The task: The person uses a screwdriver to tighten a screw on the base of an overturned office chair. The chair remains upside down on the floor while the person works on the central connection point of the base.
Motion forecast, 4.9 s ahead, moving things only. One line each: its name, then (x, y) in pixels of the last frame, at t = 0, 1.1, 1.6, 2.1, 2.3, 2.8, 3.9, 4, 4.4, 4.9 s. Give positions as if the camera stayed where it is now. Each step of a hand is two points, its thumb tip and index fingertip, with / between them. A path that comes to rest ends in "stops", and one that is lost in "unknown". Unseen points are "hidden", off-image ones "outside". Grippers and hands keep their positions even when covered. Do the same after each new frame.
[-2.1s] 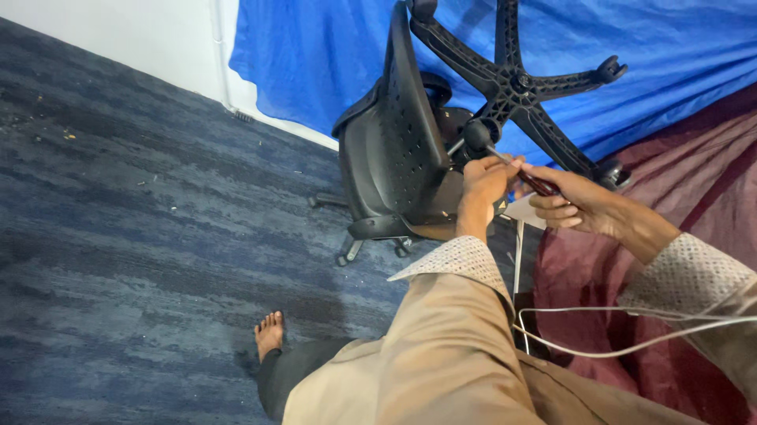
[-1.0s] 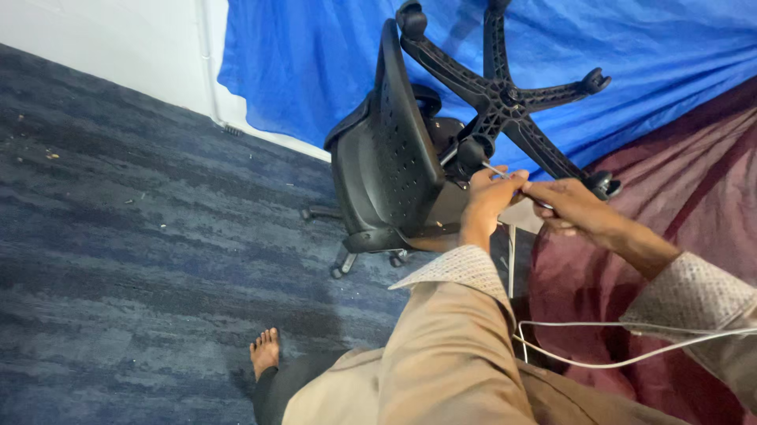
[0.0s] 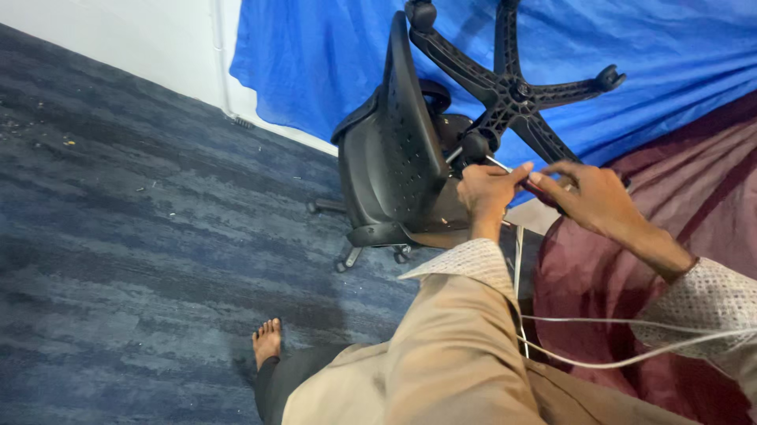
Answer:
left hand: (528, 169)/(512, 182) (526, 158)/(516, 161) (530, 161)/(516, 154) (530, 164)/(509, 172) (522, 171)/(514, 158) (529, 163)/(516, 161) (520, 170)/(492, 181) (522, 171)/(503, 181) (529, 170)/(507, 183) (524, 167)/(515, 167)
right hand: (540, 181)/(547, 174) (536, 181)/(521, 198) (536, 185)/(527, 194) (527, 187)/(533, 174) (542, 180)/(537, 207) (531, 184)/(525, 194) (524, 208)/(529, 181) (523, 194)/(527, 182) (538, 181)/(535, 195) (537, 173)/(517, 200)

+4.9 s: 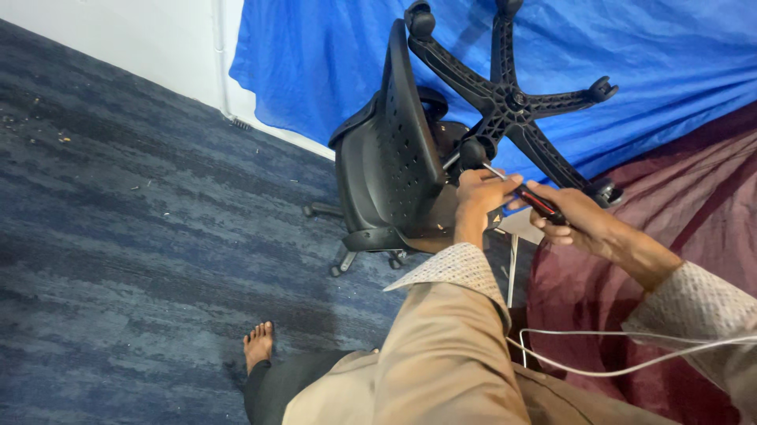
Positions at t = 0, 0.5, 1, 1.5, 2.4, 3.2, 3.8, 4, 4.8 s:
left hand: (519, 176)/(510, 176) (517, 176)/(507, 169) (517, 185)/(510, 180) (521, 179)/(501, 190) (521, 182)/(498, 192) (519, 176)/(495, 188) (519, 169)/(502, 185) (517, 177)/(508, 176) (521, 176)/(490, 185)
right hand: (532, 183)/(512, 209) (529, 188)/(513, 209) (525, 194)/(525, 213) (520, 203)/(528, 191) (532, 188)/(533, 219) (521, 199)/(525, 185) (524, 205)/(523, 192) (532, 190)/(523, 211) (518, 214)/(525, 190)

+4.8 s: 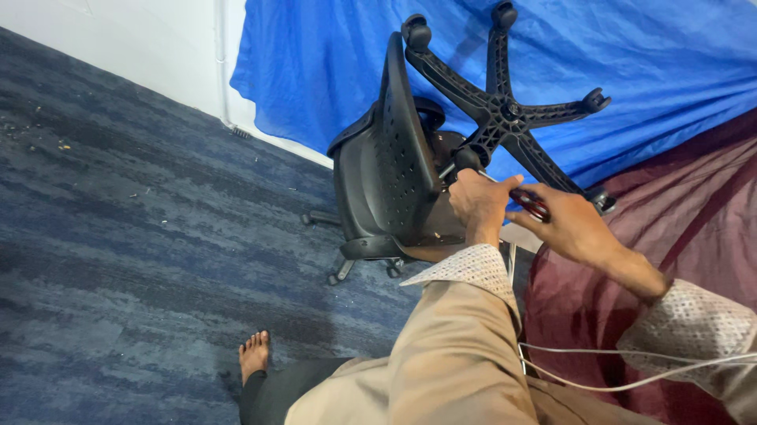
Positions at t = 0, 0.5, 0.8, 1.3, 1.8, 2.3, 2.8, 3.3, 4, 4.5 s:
left hand: (517, 180)/(487, 189) (517, 187)/(494, 198) (517, 178)/(507, 179) (512, 190)/(490, 199) (522, 185)/(490, 196) (515, 190)/(480, 198) (513, 189)/(499, 196) (514, 183)/(504, 177) (516, 189)/(494, 195) (516, 181)/(506, 185)
right hand: (513, 217)/(520, 193) (525, 200)/(520, 204) (522, 199)/(513, 215) (518, 215)/(520, 201) (521, 217)/(526, 201) (518, 212)/(520, 199) (526, 200)/(510, 221) (527, 196)/(510, 216) (526, 197)/(516, 224) (528, 190)/(517, 212)

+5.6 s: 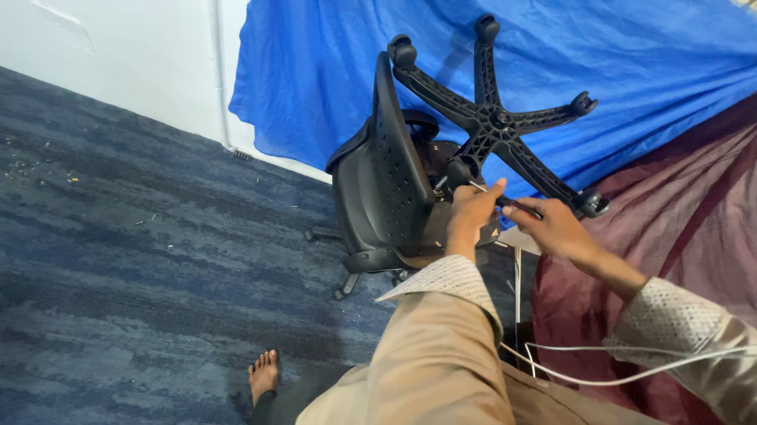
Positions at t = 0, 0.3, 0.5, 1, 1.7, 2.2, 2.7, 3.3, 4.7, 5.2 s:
red and black screwdriver: (505, 201) (509, 206) (507, 201) (526, 208) (525, 204) (511, 199) (508, 210) (504, 214) (504, 202) (506, 201)
left hand: (508, 181)/(496, 190) (506, 189)/(485, 202) (512, 183)/(478, 195) (471, 177)/(464, 157) (476, 164)/(461, 162) (481, 175)/(469, 165) (471, 167)/(464, 165) (475, 164)/(468, 165) (507, 185)/(508, 187) (509, 185)/(481, 195)
right hand: (509, 212)/(509, 209) (518, 195)/(519, 231) (505, 214)/(508, 199) (538, 219)/(530, 224) (533, 218)/(532, 198) (520, 215)/(513, 191) (519, 201)/(499, 219) (519, 206)/(506, 223) (507, 198)/(519, 223) (504, 214)/(511, 206)

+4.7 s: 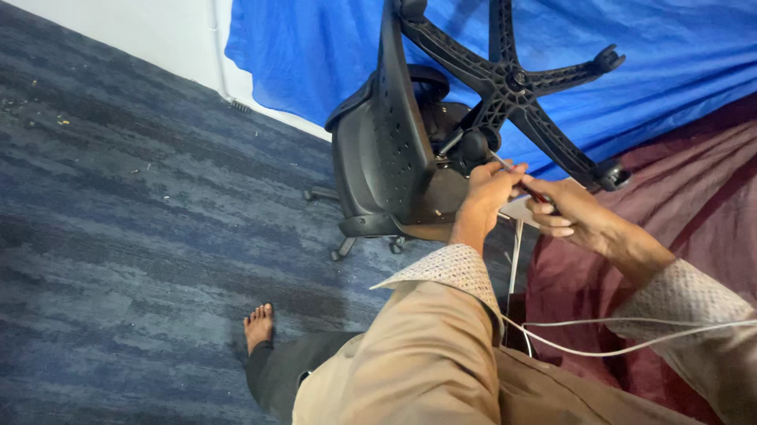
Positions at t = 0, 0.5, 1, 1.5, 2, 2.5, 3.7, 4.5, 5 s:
red and black screwdriver: (522, 181) (524, 180) (527, 177) (529, 178) (527, 179) (532, 177) stops
left hand: (526, 164)/(527, 166) (528, 163)/(497, 173) (528, 165)/(489, 175) (534, 161)/(522, 166) (531, 162)/(528, 163) (535, 163)/(518, 173) (542, 166)/(523, 173) (547, 158)/(541, 162) (545, 166)/(529, 172)
right hand: (526, 176)/(537, 203) (522, 194)/(529, 186) (523, 195)/(539, 192) (538, 170)/(518, 196) (537, 173)/(524, 196) (533, 186)/(535, 191) (540, 188)/(550, 180) (552, 181)/(537, 200) (536, 191)/(547, 186)

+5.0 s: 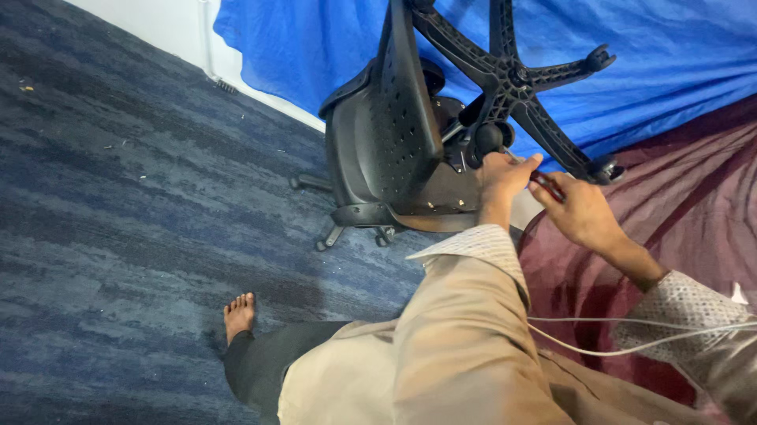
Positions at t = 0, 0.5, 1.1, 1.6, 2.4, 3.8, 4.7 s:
left hand: (540, 163)/(524, 169) (537, 162)/(509, 169) (539, 162)/(507, 172) (537, 158)/(524, 165) (534, 165)/(507, 174) (541, 164)/(527, 176) (536, 163)/(524, 167)
right hand: (534, 187)/(543, 182) (542, 180)/(543, 178) (545, 183)/(550, 185) (556, 169)/(539, 185) (545, 188)/(544, 181) (543, 189)/(544, 184) (557, 177)/(527, 198)

